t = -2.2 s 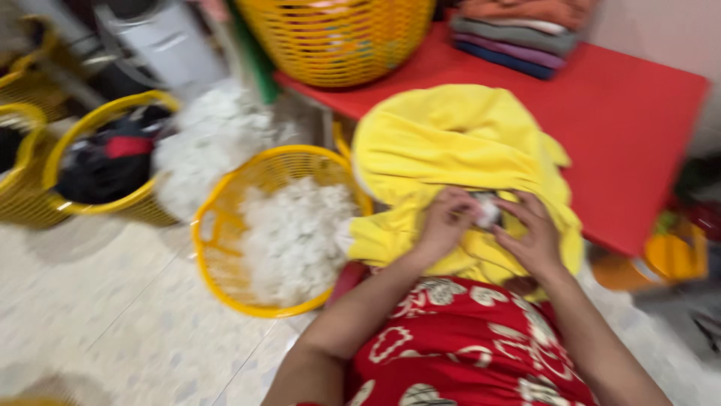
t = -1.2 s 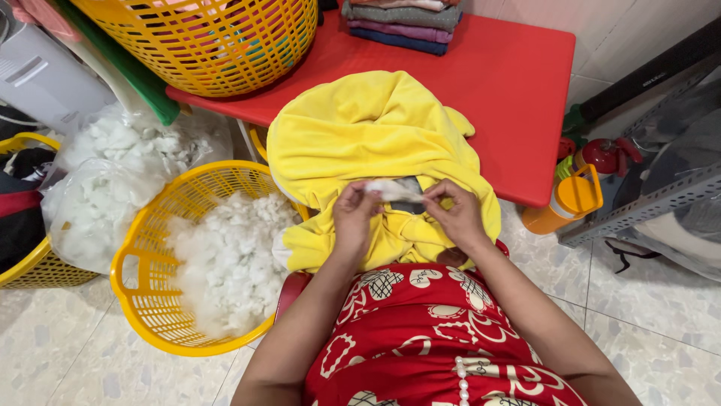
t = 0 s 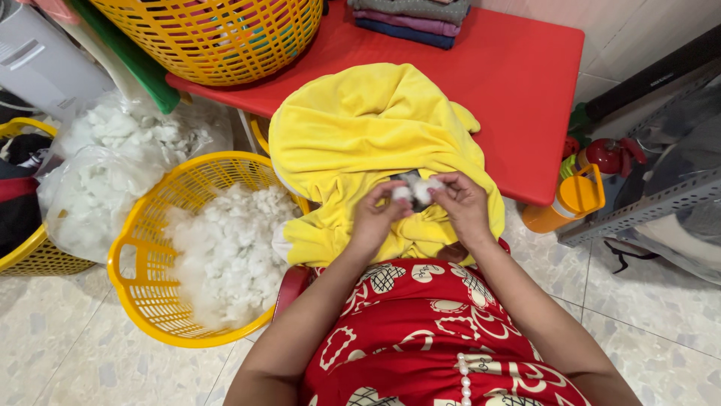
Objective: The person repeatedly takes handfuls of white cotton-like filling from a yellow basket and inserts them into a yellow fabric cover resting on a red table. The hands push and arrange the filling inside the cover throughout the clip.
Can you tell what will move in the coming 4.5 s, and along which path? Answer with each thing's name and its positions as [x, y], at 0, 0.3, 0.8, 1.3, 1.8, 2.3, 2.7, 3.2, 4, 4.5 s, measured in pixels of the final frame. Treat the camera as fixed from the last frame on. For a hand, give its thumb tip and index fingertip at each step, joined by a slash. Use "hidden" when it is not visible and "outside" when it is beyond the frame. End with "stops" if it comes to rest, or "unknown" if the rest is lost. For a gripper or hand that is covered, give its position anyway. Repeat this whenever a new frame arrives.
small white stuffing tuft: [419, 192] [408, 201] [411, 189] [377, 199] [398, 198] [387, 205] [394, 205] [434, 187] [423, 200] [421, 203]
left hand: [401, 200]/[399, 184] [412, 205]/[411, 199] [392, 198]/[391, 183] [392, 198]/[392, 191] [395, 199]/[400, 193] [394, 202]/[395, 193] [396, 206]/[392, 198] [375, 196]/[368, 190] [236, 202]/[230, 194] [263, 246]/[238, 243]
right hand: [433, 193]/[435, 183] [421, 204]/[422, 193] [431, 193]/[439, 183] [418, 199]/[420, 183] [415, 201]/[415, 195] [402, 223]/[397, 210] [405, 215]/[400, 200] [439, 194]/[442, 187] [429, 206]/[432, 198] [430, 208]/[431, 199]

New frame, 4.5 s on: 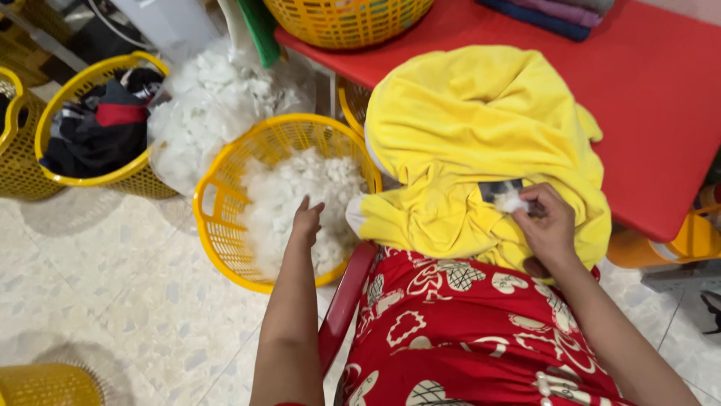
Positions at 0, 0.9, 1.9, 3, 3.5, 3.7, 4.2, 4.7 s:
yellow plush fabric cover: [484, 152] [484, 152] [484, 152] [494, 136] [487, 136] stops
small white stuffing tuft: [509, 202] [535, 214] [524, 202] [469, 177] [482, 189] [484, 185] [475, 185] [476, 184]
left hand: [327, 201]/[304, 192] [318, 182]/[314, 174] [413, 169]/[419, 151] [465, 180]/[470, 171] [466, 183]/[475, 173] [474, 187]/[480, 172] [472, 180]/[476, 177] [474, 183]/[476, 182]
right hand: [517, 209]/[522, 201] [538, 221]/[547, 214] [526, 212]/[530, 201] [503, 166]/[508, 161] [501, 199]/[500, 189] [494, 196]/[497, 181] [476, 202]/[486, 167] [483, 196]/[482, 177]

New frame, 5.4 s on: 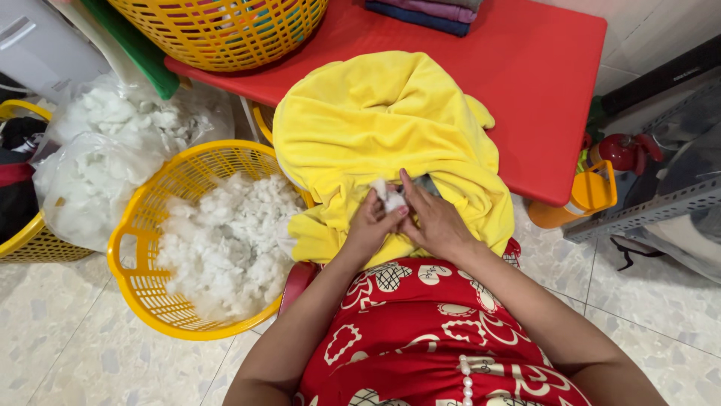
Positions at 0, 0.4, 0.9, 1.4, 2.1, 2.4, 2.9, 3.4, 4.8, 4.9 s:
small white stuffing tuft: [390, 197] [387, 201] [379, 212] [381, 216] [393, 206] [387, 205] [393, 207] [338, 189] hidden hidden
left hand: [401, 210]/[395, 189] [359, 184]/[385, 191] [388, 205]/[392, 199] [394, 217]/[398, 210] [408, 212]/[406, 204] [401, 209]/[404, 203] [399, 207]/[407, 198] [350, 194]/[351, 184] [413, 179]/[400, 170] [415, 176]/[392, 160]
right hand: [403, 224]/[405, 170] [415, 222]/[400, 200] [427, 193]/[423, 175] [418, 182]/[417, 172] [416, 189]/[418, 164] [422, 187]/[422, 180] [410, 226]/[406, 220] [425, 211]/[420, 205] [434, 181]/[437, 143] [433, 183]/[432, 146]

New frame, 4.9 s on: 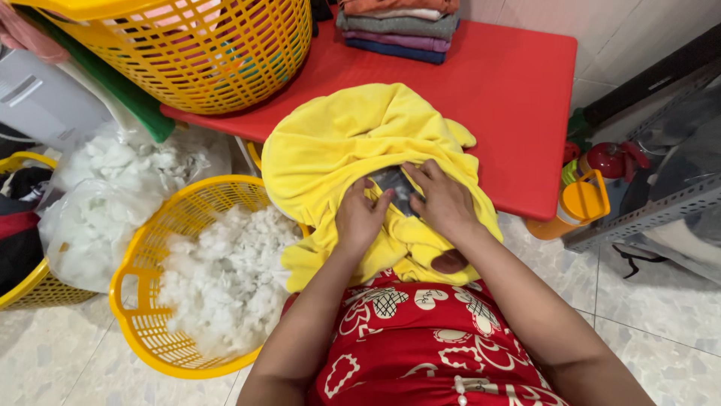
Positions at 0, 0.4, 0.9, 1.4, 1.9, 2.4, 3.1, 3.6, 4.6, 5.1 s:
yellow plush fabric cover: [375, 177] [373, 171] [370, 173] [368, 174] [363, 172] [362, 175] [366, 177] [365, 176] [368, 168] [370, 158]
small white stuffing tuft: hidden hidden hidden [365, 165] [373, 162] [352, 187] hidden hidden hidden hidden
left hand: [395, 195]/[372, 181] [386, 197]/[368, 166] [353, 183]/[343, 149] [349, 178]/[340, 147] [367, 178]/[360, 161] [352, 191]/[351, 182] [246, 238]/[230, 235] [373, 187]/[367, 165] [380, 152]/[368, 121] [373, 140]/[377, 117]
right hand: [413, 199]/[408, 164] [416, 193]/[408, 182] [393, 182]/[384, 166] [368, 179]/[378, 152] [387, 167]/[387, 160] [389, 186]/[388, 172] [391, 187]/[387, 169] [396, 172]/[389, 143] [392, 153]/[402, 108] [410, 134]/[406, 124]

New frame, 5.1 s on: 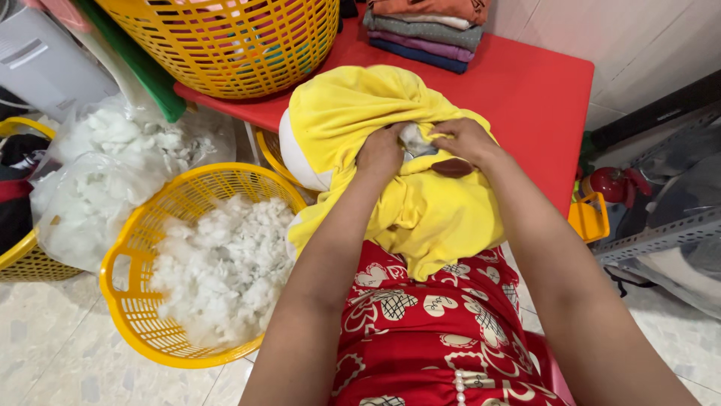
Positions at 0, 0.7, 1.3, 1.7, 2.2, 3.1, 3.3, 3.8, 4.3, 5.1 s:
fluffy white stuffing wad: [413, 136] [408, 182] [419, 189] [423, 193] [422, 192] [427, 193] [424, 189] [418, 196] [433, 197] [424, 198]
left hand: [398, 146]/[405, 124] [398, 184]/[404, 176] [410, 191]/[409, 174] [416, 194]/[414, 182] [382, 168]/[381, 162] [263, 175]/[253, 167] [295, 189]/[283, 174] [413, 202]/[408, 195] [355, 182]/[348, 183] [396, 195]/[388, 195]
right hand: [435, 145]/[431, 135] [449, 169]/[448, 151] [423, 209]/[425, 172] [420, 215]/[430, 177] [425, 206]/[433, 189] [428, 203]/[435, 188] [428, 199]/[432, 184] [425, 203]/[431, 190] [436, 201]/[441, 194] [425, 201]/[437, 201]

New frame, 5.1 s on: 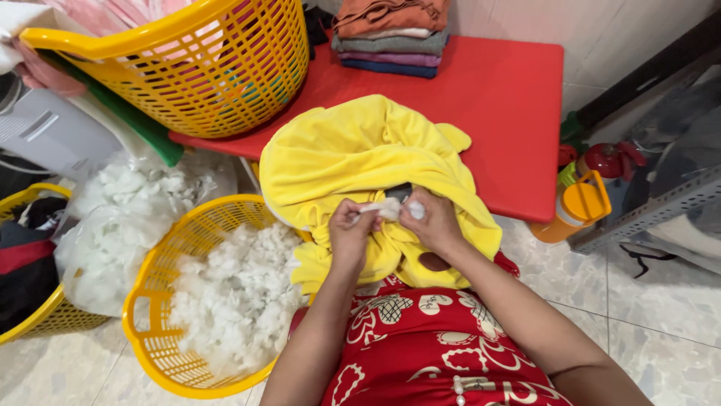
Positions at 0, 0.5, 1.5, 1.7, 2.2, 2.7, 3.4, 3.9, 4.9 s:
fluffy white stuffing wad: [400, 209] [410, 209] [402, 212] [417, 208] [397, 212] [408, 209] [403, 208] [397, 210] [394, 211]
left hand: [373, 209]/[365, 211] [235, 233]/[227, 239] [393, 211]/[390, 200] [372, 210]/[374, 199] [399, 218]/[394, 211] [310, 208]/[309, 202] [318, 217]/[316, 208] [400, 217]/[390, 202] [398, 216]/[391, 202]
right hand: [401, 211]/[412, 209] [408, 212]/[415, 208] [395, 229]/[399, 190] [401, 214]/[403, 187] [410, 212]/[398, 189] [404, 218]/[396, 201] [399, 217]/[397, 195] stops

